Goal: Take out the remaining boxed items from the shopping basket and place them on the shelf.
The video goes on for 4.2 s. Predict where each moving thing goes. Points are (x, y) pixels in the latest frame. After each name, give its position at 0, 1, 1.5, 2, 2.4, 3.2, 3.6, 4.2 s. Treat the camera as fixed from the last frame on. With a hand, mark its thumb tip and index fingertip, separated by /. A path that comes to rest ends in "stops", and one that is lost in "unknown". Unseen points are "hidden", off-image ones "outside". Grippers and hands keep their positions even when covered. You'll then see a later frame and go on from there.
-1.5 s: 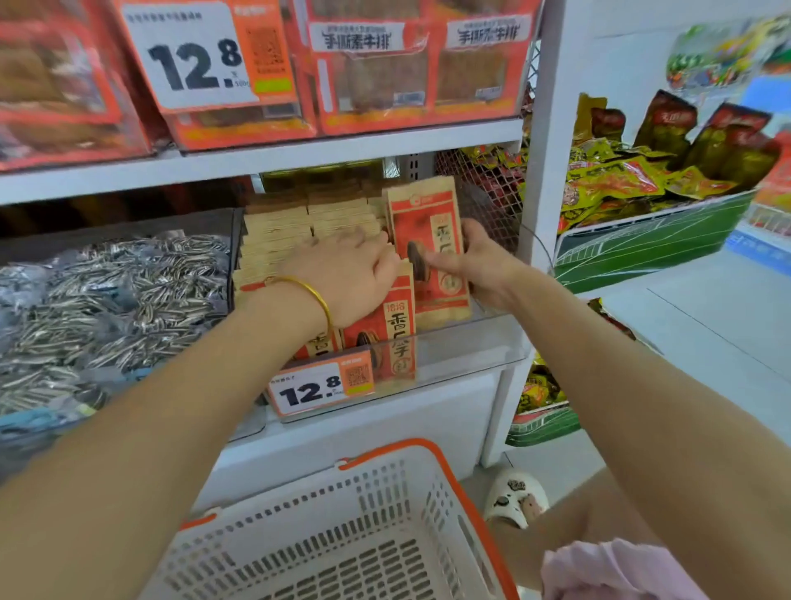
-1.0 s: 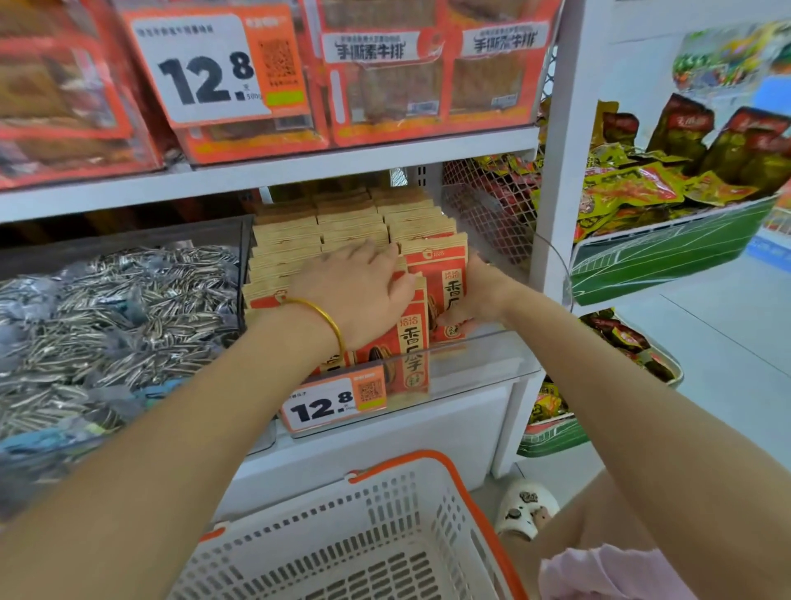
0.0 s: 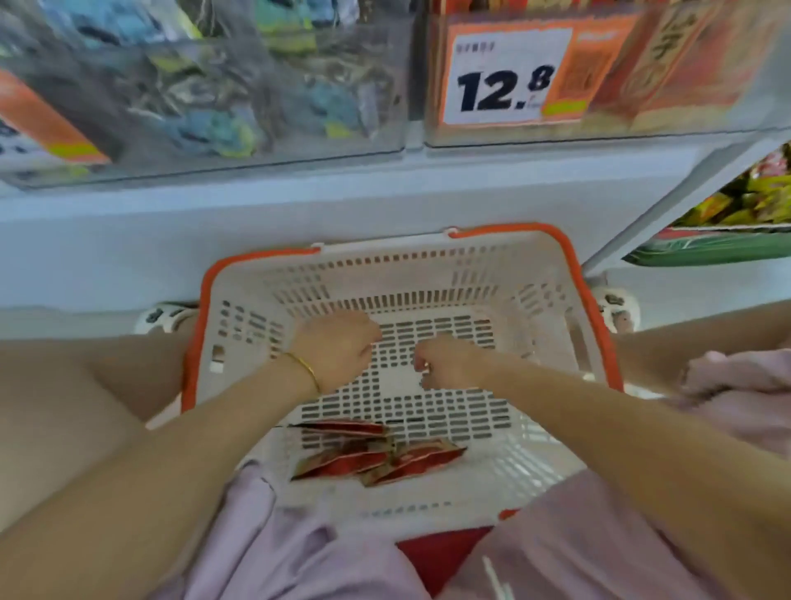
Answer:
small stack of red sunflower seed packets: (418, 463) (440, 355) (445, 324) (488, 308) outside outside outside outside
red sunflower seed packet: (342, 464) (363, 395) (398, 358) (462, 343) outside hidden hidden hidden
left hand: (371, 337)/(382, 328) (346, 377)/(351, 379) (392, 315)/(402, 324) (445, 281)/(444, 285) outside/(753, 55) outside outside outside
right hand: (420, 381)/(421, 368) (476, 364)/(454, 358) (481, 299)/(464, 301) (486, 279)/(473, 254) outside/(714, 156) outside outside outside

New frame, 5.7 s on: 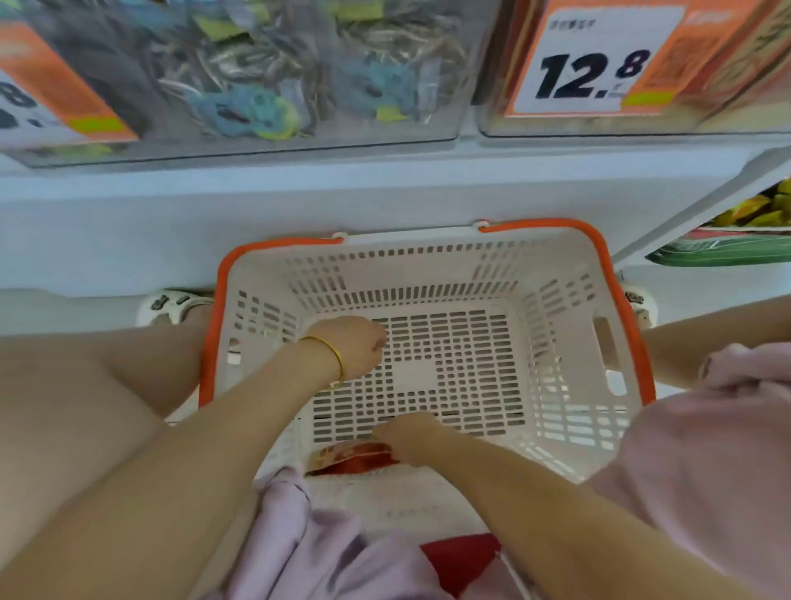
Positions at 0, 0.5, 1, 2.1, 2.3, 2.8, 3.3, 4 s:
red sunflower seed packet: (353, 459) (358, 434) (427, 377) hidden hidden hidden hidden hidden
left hand: (381, 340)/(380, 342) (379, 349)/(381, 344) (381, 342)/(370, 301) outside outside outside outside outside
right hand: (398, 447)/(388, 438) (395, 432)/(399, 431) (478, 354)/(472, 358) outside outside outside unknown

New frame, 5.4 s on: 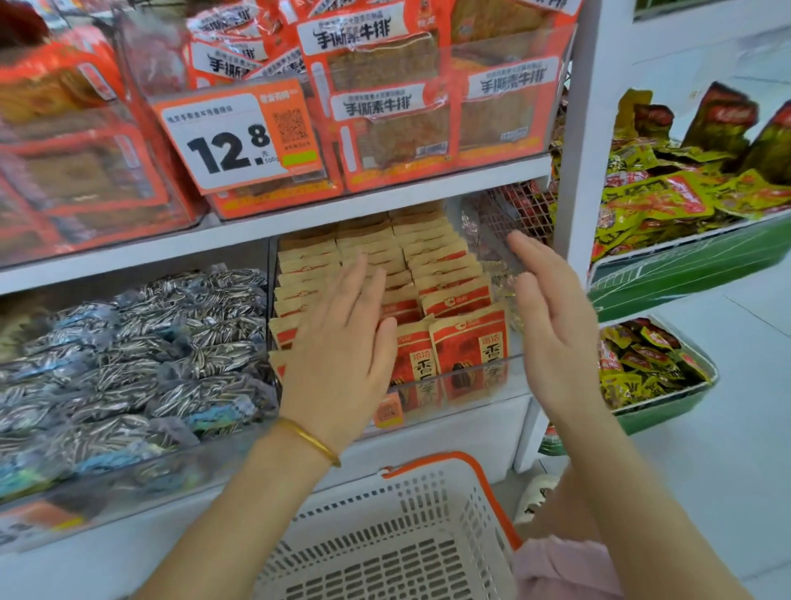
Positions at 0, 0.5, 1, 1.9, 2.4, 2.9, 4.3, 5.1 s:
clear bin of red seed packets: (402, 334) (402, 334) (414, 327) (408, 307) (409, 300) (415, 309) (403, 313) (403, 313)
clear bin of transparent seed bags: (136, 377) (136, 377) (136, 377) (136, 377) (136, 377) (136, 377) (114, 399) (141, 376)
left hand: (395, 315)/(385, 266) (400, 333)/(389, 284) (336, 404)/(347, 389) (329, 381)/(341, 376) (322, 369)/(340, 365) (359, 390)/(352, 370) (85, 439)/(86, 440) (80, 425)/(91, 417)
right hand: (528, 272)/(519, 228) (492, 292)/(483, 264) (418, 383)/(415, 381) (401, 347)/(403, 352) (399, 333)/(401, 339) (392, 367)/(399, 351) (201, 415)/(210, 409) (216, 402)/(217, 399)

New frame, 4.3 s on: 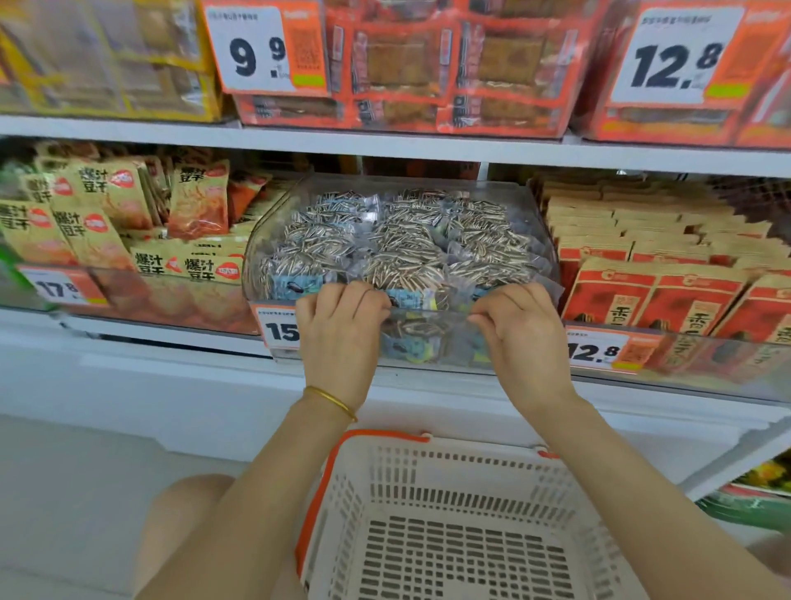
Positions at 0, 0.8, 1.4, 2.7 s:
left hand: (379, 299)/(379, 301) (378, 286)/(380, 284) (351, 240)/(350, 216) (421, 244)/(419, 218)
right hand: (478, 315)/(483, 314) (481, 310)/(482, 308) (391, 264)/(418, 262) (464, 246)/(481, 227)

